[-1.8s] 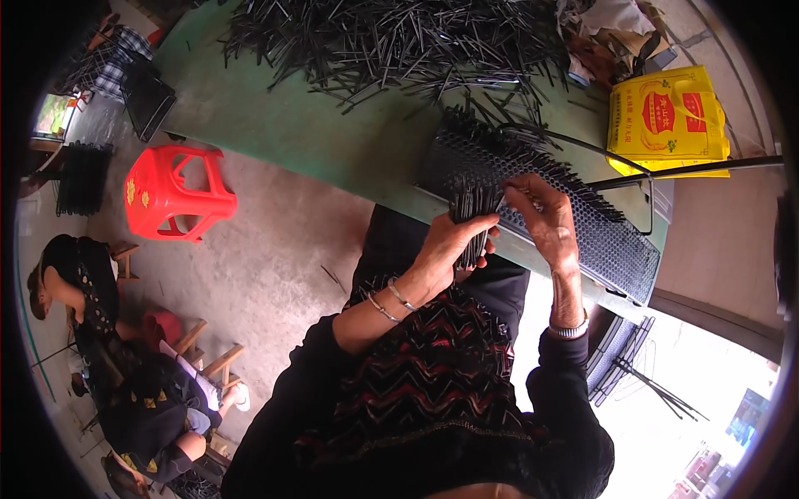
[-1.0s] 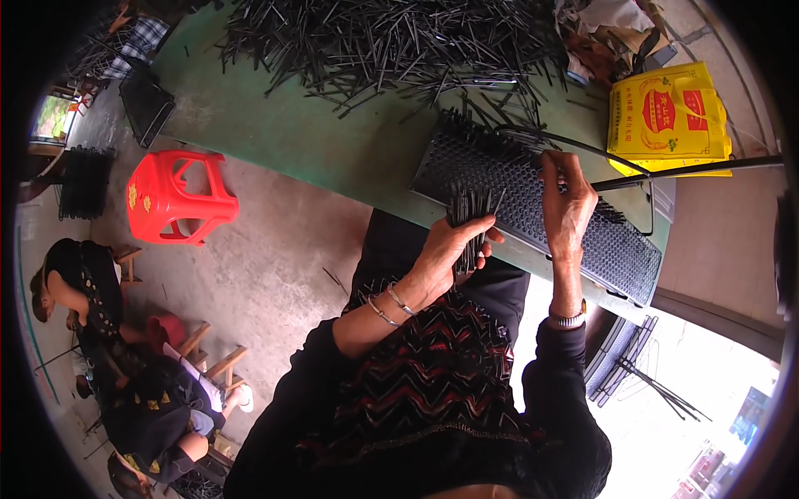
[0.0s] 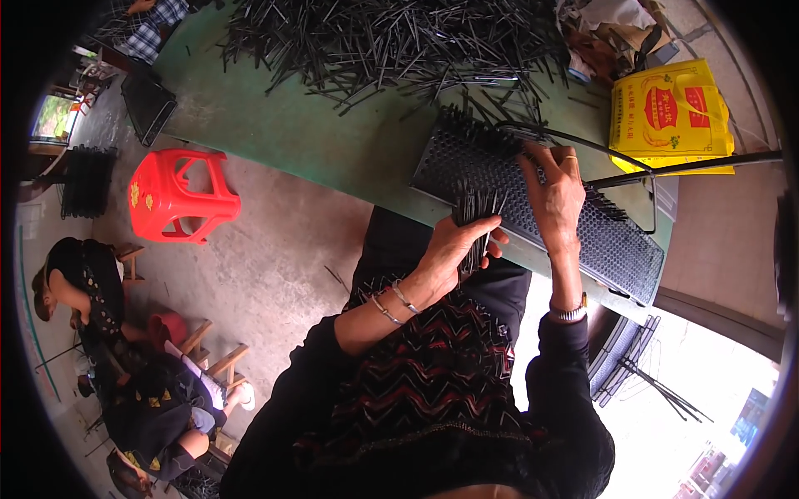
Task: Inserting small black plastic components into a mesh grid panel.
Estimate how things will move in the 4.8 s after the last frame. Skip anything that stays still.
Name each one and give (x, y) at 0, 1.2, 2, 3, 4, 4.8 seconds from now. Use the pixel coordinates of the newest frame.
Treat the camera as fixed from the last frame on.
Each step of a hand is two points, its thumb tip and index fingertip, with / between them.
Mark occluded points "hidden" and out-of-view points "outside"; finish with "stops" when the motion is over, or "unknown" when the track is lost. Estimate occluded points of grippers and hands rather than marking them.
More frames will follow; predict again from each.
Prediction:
bundle of thin black plastic sticks: (476, 223) (478, 224) (482, 232) (486, 229) (486, 235) (485, 237)
left hand: (496, 218)/(495, 226) (501, 220)/(499, 223) (506, 227)/(508, 228) (505, 221)/(511, 221) (512, 230)/(516, 234) (503, 225)/(510, 225)
right hand: (529, 156)/(534, 145) (552, 164)/(554, 160) (519, 208)/(515, 204) (571, 163)/(569, 155) (523, 216)/(520, 211) (569, 166)/(572, 161)

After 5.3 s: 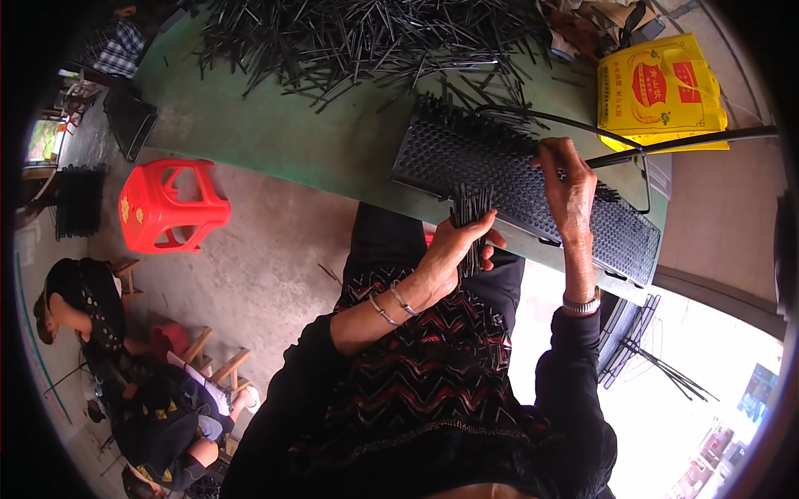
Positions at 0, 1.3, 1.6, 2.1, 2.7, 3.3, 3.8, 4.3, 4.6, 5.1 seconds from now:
bundle of thin black plastic sticks: (471, 225) (481, 226) (478, 227) (481, 229) (483, 230) (481, 229) (484, 233) (482, 230) (493, 232) (484, 230)
thin black plastic stick: hidden hidden hidden hidden hidden hidden hidden hidden (515, 212) (551, 196)
left hand: (491, 215)/(496, 221) (502, 213)/(505, 221) (495, 218)/(499, 225) (497, 222)/(502, 227) (501, 218)/(505, 226) (500, 215)/(504, 222) (504, 221)/(507, 230) (505, 220)/(508, 231) (517, 226)/(518, 230) (508, 216)/(510, 225)
right hand: (543, 150)/(544, 144) (575, 157)/(573, 152) (568, 150)/(568, 145) (555, 150)/(555, 144) (549, 161)/(561, 141) (565, 174)/(561, 168) (561, 153)/(561, 145) (546, 162)/(550, 142) (528, 205)/(522, 196) (573, 187)/(569, 183)

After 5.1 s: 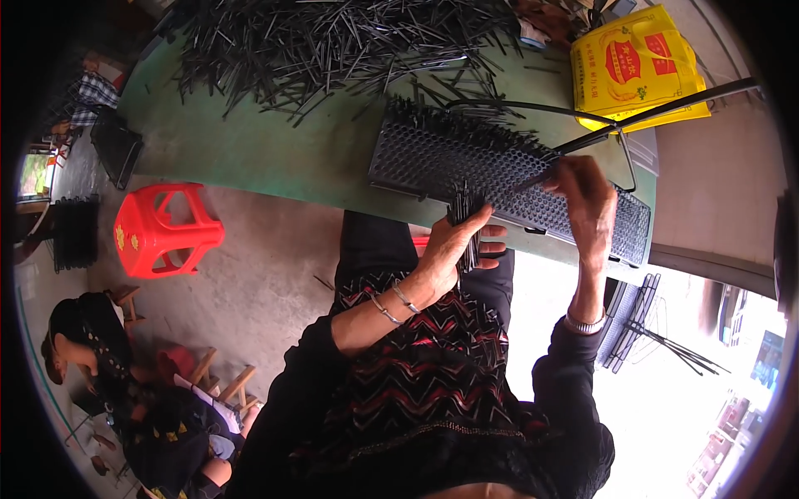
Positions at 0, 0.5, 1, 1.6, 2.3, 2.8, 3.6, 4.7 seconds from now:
thin black plastic stick: (531, 183) (539, 151) hidden hidden hidden hidden hidden hidden
left hand: (489, 209)/(493, 217) (494, 220)/(499, 224) (496, 218)/(501, 227) (495, 220)/(502, 225) (497, 218)/(505, 224) (495, 221)/(503, 226) (496, 224)/(501, 231) (496, 214)/(503, 216)
right hand: (552, 172)/(548, 169) (558, 143)/(560, 135) (546, 137)/(549, 132) (543, 138)/(545, 134) (534, 136)/(535, 130) (538, 139)/(537, 133) (545, 143)/(550, 148) (562, 150)/(563, 147)

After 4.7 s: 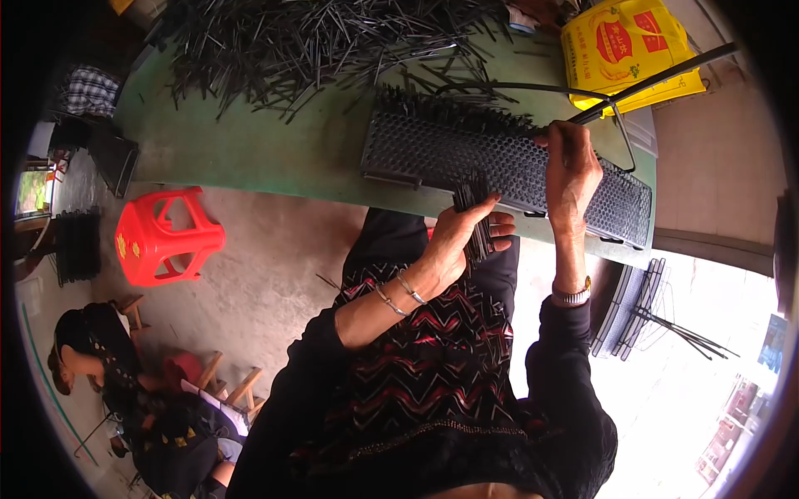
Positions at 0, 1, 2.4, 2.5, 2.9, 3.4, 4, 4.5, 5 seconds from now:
thin black plastic stick: hidden hidden (511, 202) (512, 201) (539, 146) hidden hidden hidden hidden
thin black plastic stick: hidden hidden hidden hidden hidden hidden hidden (511, 206) (536, 146)
left hand: (492, 199)/(500, 200) (493, 202)/(500, 218) (502, 204)/(506, 214) (503, 201)/(507, 210) (500, 202)/(506, 212) (501, 206)/(506, 214) (504, 197)/(507, 207) (509, 201)/(514, 208) (499, 204)/(507, 210)
right hand: (555, 129)/(556, 127) (531, 127)/(532, 121) (518, 181)/(513, 179) (522, 178)/(514, 179) (567, 133)/(563, 128) (560, 128)/(556, 120) (540, 142)/(543, 127) (523, 181)/(519, 185) (556, 136)/(554, 130)

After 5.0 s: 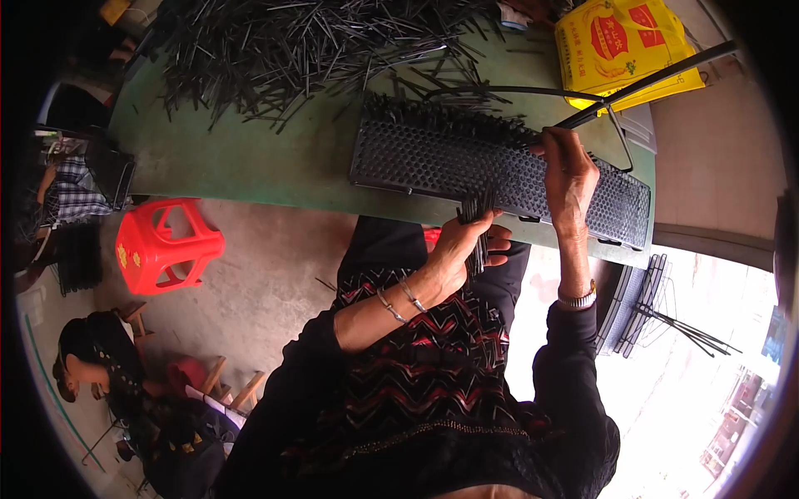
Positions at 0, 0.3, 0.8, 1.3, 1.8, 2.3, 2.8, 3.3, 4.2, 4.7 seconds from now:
thin black plastic stick: hidden hidden hidden (509, 209) (543, 173) (549, 148) hidden hidden hidden hidden
right hand: (549, 138)/(547, 132) (524, 136)/(521, 124) (519, 166)/(520, 154) (520, 193)/(514, 189) (568, 161)/(563, 155) (567, 138)/(566, 129) (564, 140)/(561, 129) (550, 147)/(547, 134) (550, 136)/(550, 118) (553, 131)/(556, 129)

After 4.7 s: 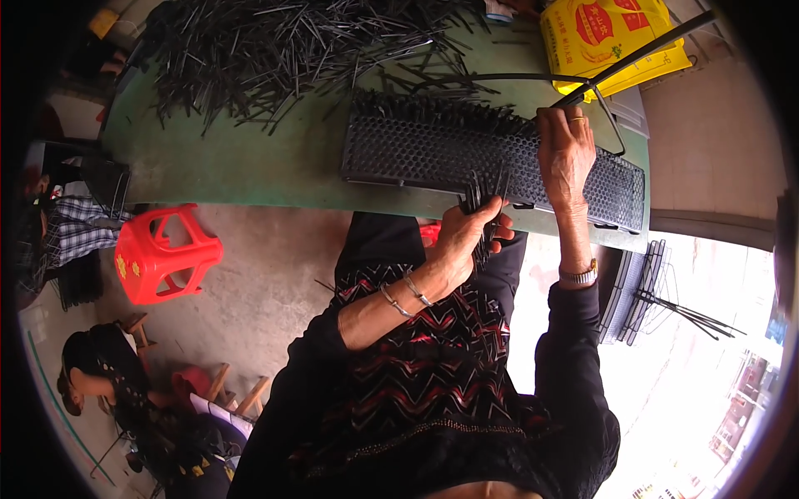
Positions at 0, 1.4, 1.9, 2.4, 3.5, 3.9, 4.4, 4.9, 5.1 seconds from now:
left hand: (496, 197)/(505, 207) (500, 199)/(508, 210) (501, 203)/(508, 209) (506, 203)/(513, 211) (507, 201)/(513, 210) (515, 206)/(515, 214) (501, 202)/(508, 212) (515, 203)/(520, 210) (517, 202)/(520, 208)
right hand: (542, 117)/(544, 115) (585, 141)/(580, 136) (563, 137)/(561, 128) (557, 139)/(555, 122) (567, 138)/(568, 130) (526, 185)/(524, 180) (582, 139)/(583, 135) (551, 164)/(558, 149) (543, 187)/(540, 183)

